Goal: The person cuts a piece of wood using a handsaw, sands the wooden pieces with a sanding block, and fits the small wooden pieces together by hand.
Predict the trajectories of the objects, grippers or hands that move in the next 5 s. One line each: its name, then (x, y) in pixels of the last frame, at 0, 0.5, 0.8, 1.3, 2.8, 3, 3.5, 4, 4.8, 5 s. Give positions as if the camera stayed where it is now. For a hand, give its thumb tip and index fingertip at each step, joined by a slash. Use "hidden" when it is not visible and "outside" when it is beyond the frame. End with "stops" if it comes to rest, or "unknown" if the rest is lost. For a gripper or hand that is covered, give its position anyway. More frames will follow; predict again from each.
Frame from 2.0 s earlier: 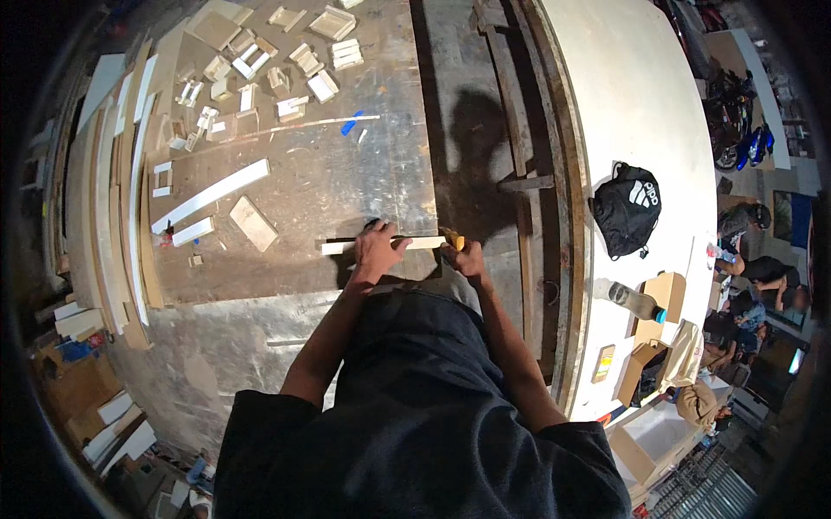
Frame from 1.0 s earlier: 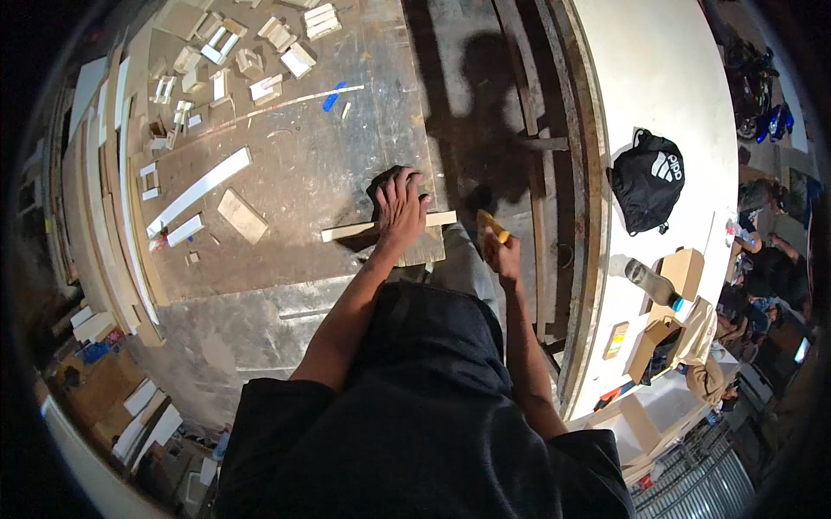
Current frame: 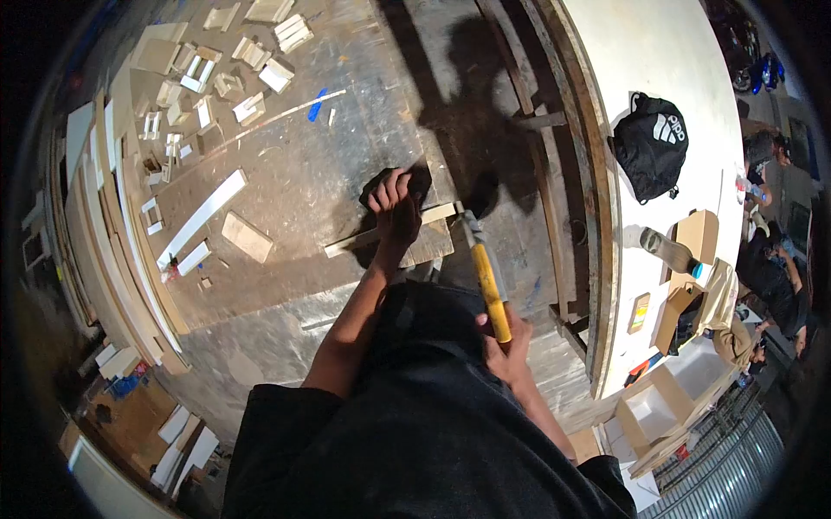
yellow-handled handsaw: (483, 266) (466, 271) (469, 268) (472, 261) (476, 255) (470, 258) (471, 258) (468, 255) (463, 244) (465, 239)
left hand: (416, 194)/(407, 174) (413, 194)/(409, 177) (409, 195)/(404, 177) (428, 190)/(424, 173) (426, 187)/(418, 172) (429, 187)/(419, 171) (432, 184)/(423, 166) (430, 184)/(423, 167) (431, 179)/(417, 153) (430, 180)/(417, 154)
right hand: (481, 316)/(493, 320) (464, 327)/(474, 319) (466, 321)/(476, 317) (469, 316)/(479, 315) (478, 295)/(479, 300) (469, 304)/(476, 311) (468, 304)/(476, 313) (467, 304)/(474, 310) (458, 294)/(465, 301) (466, 291)/(471, 297)

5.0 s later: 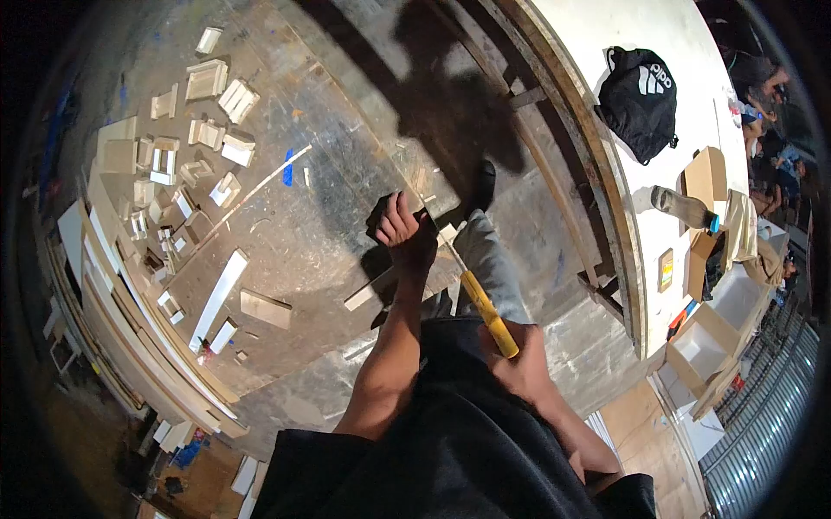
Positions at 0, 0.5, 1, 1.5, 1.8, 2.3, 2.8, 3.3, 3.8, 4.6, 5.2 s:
yellow-handled handsaw: (471, 284) (472, 283) (467, 289) (450, 280) (462, 277) (454, 259) (453, 254) (461, 272) (466, 273) (471, 280) (472, 279)
right hand: (483, 338)/(490, 338) (485, 335)/(492, 341) (479, 340)/(485, 349) (465, 328)/(474, 338) (471, 324)/(478, 332) (466, 306)/(476, 320) (461, 299)/(470, 309) (473, 316)/(480, 319) (478, 321)/(483, 328) (482, 326)/(489, 333) (483, 319)/(489, 324)

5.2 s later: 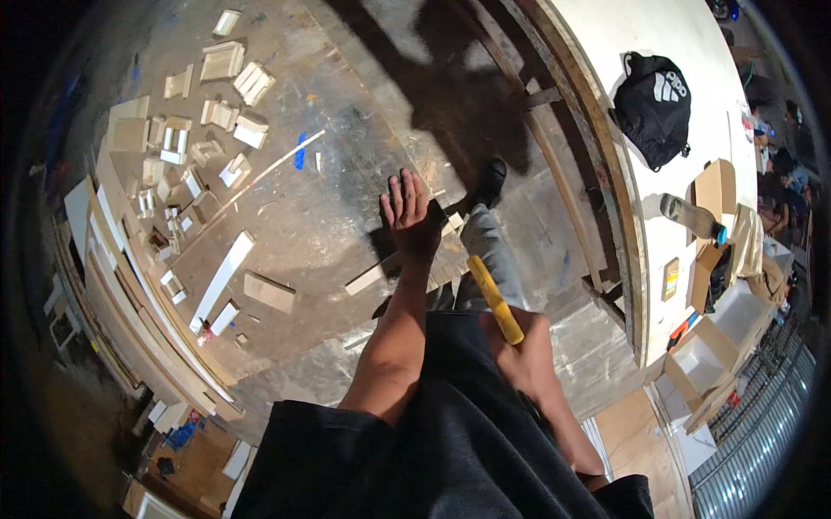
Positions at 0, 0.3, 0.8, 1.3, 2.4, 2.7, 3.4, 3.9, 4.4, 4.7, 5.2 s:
yellow-handled handsaw: (479, 270) (476, 263) (480, 265) (471, 263) (470, 255) (476, 253) (476, 263) (477, 255) (489, 268) stops
left hand: (430, 202)/(413, 174) (432, 204)/(413, 175) (433, 202)/(415, 175) (425, 192)/(410, 166) (412, 183)/(394, 161) stops
right hand: (488, 311)/(494, 317) (481, 307)/(488, 315) (491, 313)/(497, 319) (478, 309)/(483, 321) (478, 304)/(484, 309) (486, 300)/(495, 302) (488, 311)/(493, 317) (492, 301)/(497, 307) (497, 321)/(499, 324) (504, 326)/(506, 325) (505, 326)/(508, 329)

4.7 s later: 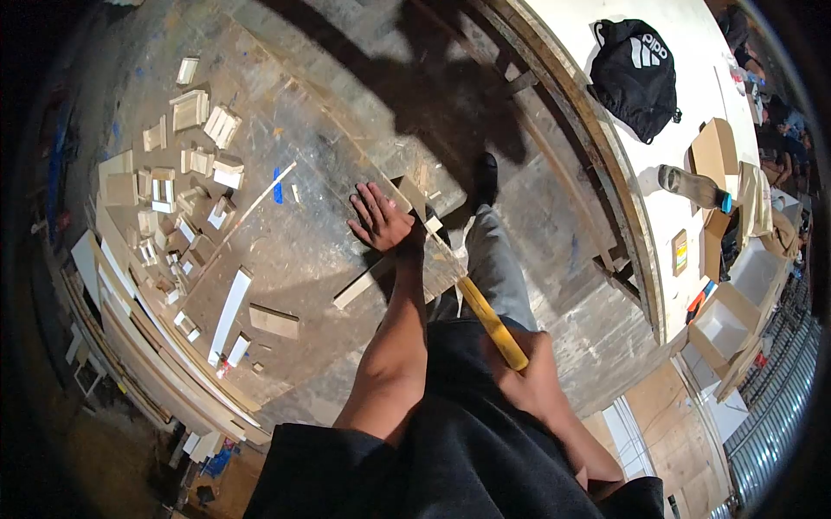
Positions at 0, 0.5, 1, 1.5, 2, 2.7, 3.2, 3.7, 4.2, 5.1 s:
yellow-handled handsaw: (469, 289) (466, 290) (460, 271) (473, 293) (476, 299) (466, 276) (469, 289) (466, 286) (463, 287) (485, 302)
right hand: (484, 344)/(489, 341) (485, 345)/(492, 345) (477, 325)/(484, 325) (486, 351)/(494, 350) (489, 356)/(491, 350) (476, 328)/(484, 330) (481, 343)/(491, 346) (479, 340)/(489, 343) (482, 333)/(491, 334) (500, 357)/(507, 360)

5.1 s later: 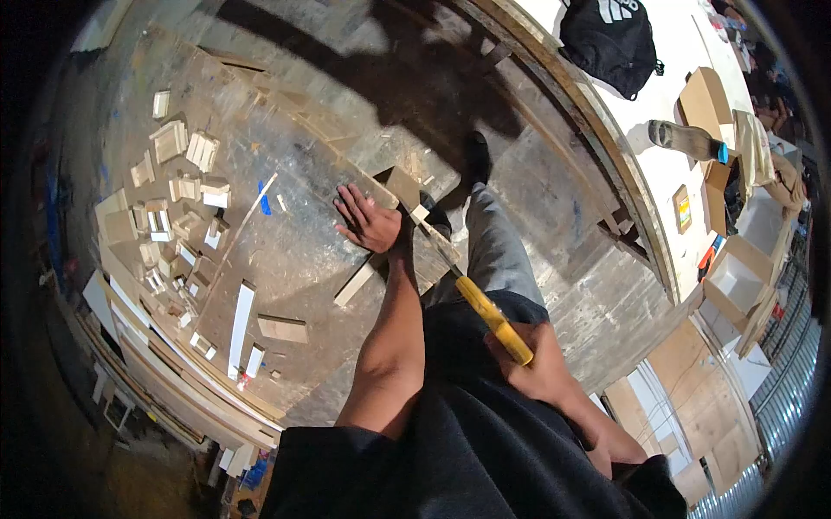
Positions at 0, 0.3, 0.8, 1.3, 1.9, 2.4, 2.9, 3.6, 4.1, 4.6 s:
yellow-handled handsaw: (467, 288) (455, 273) (441, 269) (464, 293) (459, 283) (465, 287) (428, 176) (411, 188) (411, 186) (404, 189)
pale wooden strip: (382, 257) (380, 255) (381, 259) (379, 259) (381, 259) (380, 259) (372, 268) (370, 267) (367, 266) (363, 263)
right hand: (488, 342)/(498, 344) (469, 324)/(480, 325) (457, 316)/(469, 318) (481, 344)/(491, 342) (480, 337)/(488, 339) (487, 347)/(493, 342) (420, 204)/(435, 206) (412, 210)/(416, 211) stops

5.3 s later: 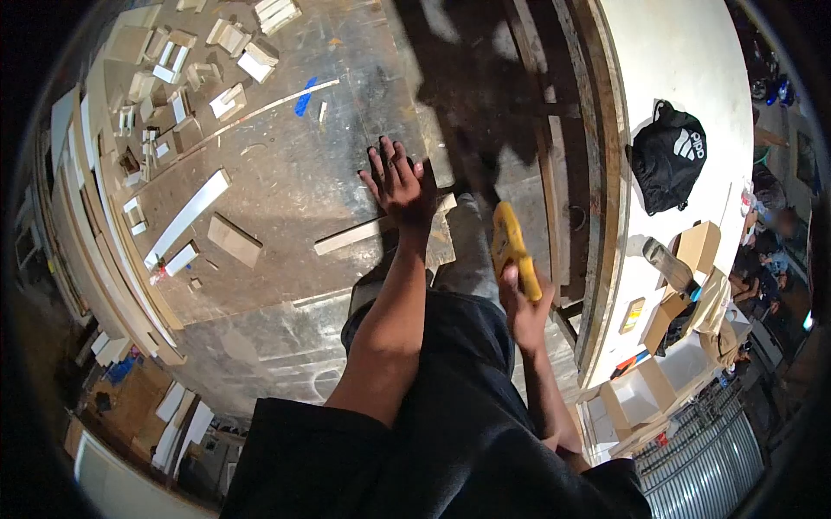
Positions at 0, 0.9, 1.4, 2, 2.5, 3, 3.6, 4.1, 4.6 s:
yellow-handled handsaw: (509, 240) (471, 243) (471, 243) (475, 258) (480, 262) (490, 269) (499, 180) (453, 175) (497, 205)
pale wooden strip: (386, 224) (385, 226) (385, 225) (386, 226) (388, 225) (390, 226) (385, 226) (384, 224) (365, 232)
small wooden offcut: hidden hidden hidden hidden hidden hidden hidden (448, 201) (487, 231)
right hand: (506, 267)/(503, 281) (470, 287)/(472, 293) (476, 289)/(475, 295) (470, 312)/(474, 311) (478, 312)/(478, 315) (493, 320)/(492, 326) (482, 208)/(485, 213) (450, 197)/(452, 204) (489, 235)/(493, 240)

